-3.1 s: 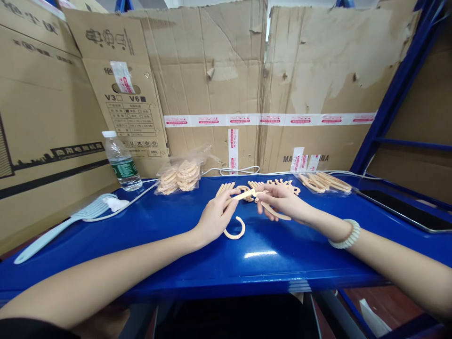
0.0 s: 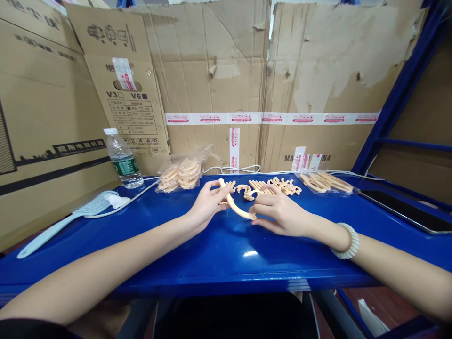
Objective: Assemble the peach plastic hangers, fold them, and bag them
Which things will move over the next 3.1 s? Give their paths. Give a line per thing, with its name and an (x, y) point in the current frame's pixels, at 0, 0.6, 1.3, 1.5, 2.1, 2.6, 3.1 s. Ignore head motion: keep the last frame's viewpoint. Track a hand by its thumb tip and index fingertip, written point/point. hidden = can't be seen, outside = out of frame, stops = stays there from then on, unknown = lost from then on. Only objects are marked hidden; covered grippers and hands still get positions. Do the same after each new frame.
peach plastic hanger arm: (233, 204) (238, 209) (218, 187) (219, 195) (220, 194) (215, 186) (215, 186)
peach plastic hanger hook: (256, 196) (258, 207) (265, 196) (263, 193) (244, 187) stops
left hand: (229, 186)/(226, 184) (247, 216)/(247, 215) (230, 197)/(229, 199) (215, 197)/(220, 197) (220, 202)/(226, 201) (244, 220)/(233, 198) (236, 204)/(229, 190)
right hand: (253, 222)/(251, 218) (251, 220)/(253, 218) (257, 199)/(256, 200) (258, 198)/(256, 197) (249, 194)/(243, 190) (255, 217)/(254, 195) (272, 193)/(263, 177)

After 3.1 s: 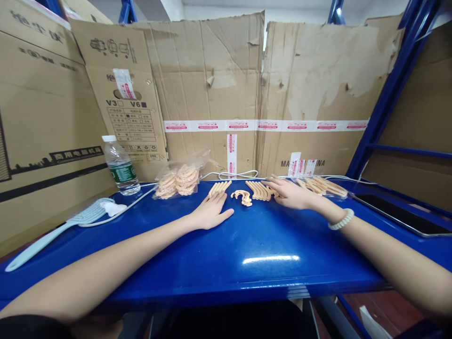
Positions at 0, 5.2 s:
left hand: (234, 211)/(227, 196) (219, 202)/(218, 188)

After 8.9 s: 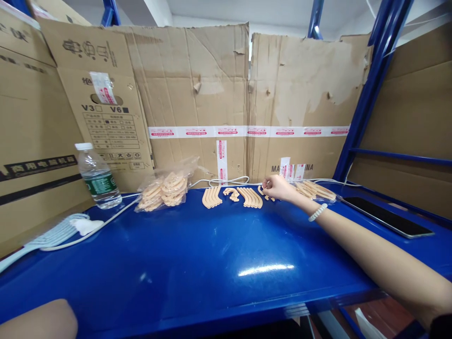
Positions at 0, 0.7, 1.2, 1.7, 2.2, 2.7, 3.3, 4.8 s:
peach plastic hanger arm: (206, 198) (206, 198) (206, 198) (206, 198) (201, 199) (210, 198) (216, 205) (211, 213)
peach plastic hanger hook: (231, 191) (231, 191) (231, 191) (231, 192) (238, 183) (248, 194) (241, 198) (243, 200)
right hand: (265, 191)/(263, 190) (265, 191)/(262, 189) (247, 189)/(246, 192) (239, 197)/(231, 194) (238, 181)/(237, 182) (247, 189)/(245, 193) (241, 209)/(241, 203) (237, 217)/(241, 216)

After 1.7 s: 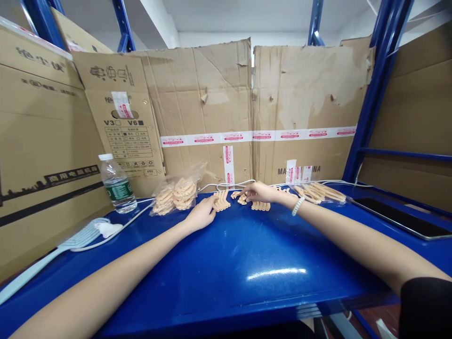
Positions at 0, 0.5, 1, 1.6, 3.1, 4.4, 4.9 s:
peach plastic hanger arm: (215, 202) (211, 203) (220, 201) (226, 208) (222, 215) (224, 210) (222, 210)
peach plastic hanger hook: (239, 195) (245, 186) (256, 197) (249, 201) (251, 203) (249, 205) (235, 202)
left hand: (213, 210)/(221, 199) (210, 211)/(215, 211) (223, 206)/(223, 209) (238, 217)/(232, 211) (243, 221)/(234, 224) (242, 219)/(231, 210) (242, 219)/(234, 212)
right hand: (248, 200)/(240, 197) (246, 185)/(245, 186) (256, 192)/(254, 196) (250, 211)/(250, 205) (247, 219)/(251, 218) (242, 223)/(248, 221) (253, 200)/(252, 200)

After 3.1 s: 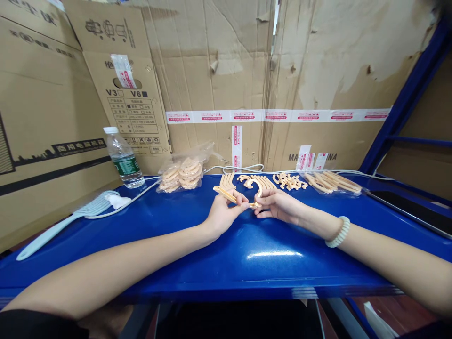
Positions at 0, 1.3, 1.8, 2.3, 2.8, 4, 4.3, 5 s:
peach plastic hanger arm: (228, 196) (231, 191) (228, 191) (228, 190) (226, 189) (230, 189) stops
peach plastic hanger hook: (258, 186) (258, 187) (242, 184) (242, 183) (245, 180) (241, 187) (241, 191) (246, 183)
peach plastic hanger arm: hidden hidden (258, 183) (259, 184) (263, 171) (265, 183) stops
left hand: (250, 203)/(240, 206) (248, 201)/(238, 192) (248, 201)/(240, 194) (249, 202)/(245, 198) (252, 203)/(246, 200) (249, 209)/(238, 197) (250, 210)/(241, 198) (251, 207)/(243, 192)
right hand: (253, 202)/(257, 201) (249, 204)/(254, 204) (261, 183)/(259, 184) (260, 193)/(258, 196) (274, 169)/(273, 171) (253, 203)/(254, 195) (253, 205)/(253, 194) (254, 208)/(252, 197)

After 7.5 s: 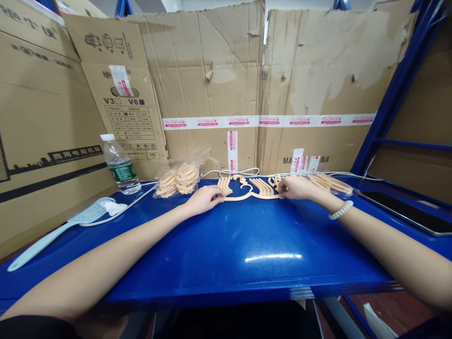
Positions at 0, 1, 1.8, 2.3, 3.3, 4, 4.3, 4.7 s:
left hand: (224, 200)/(226, 200) (219, 197)/(220, 198) (216, 201)/(216, 201) (216, 201)/(216, 202) (216, 202)/(216, 202) (216, 202)/(216, 203) (217, 191)/(218, 196) (214, 190)/(220, 191)

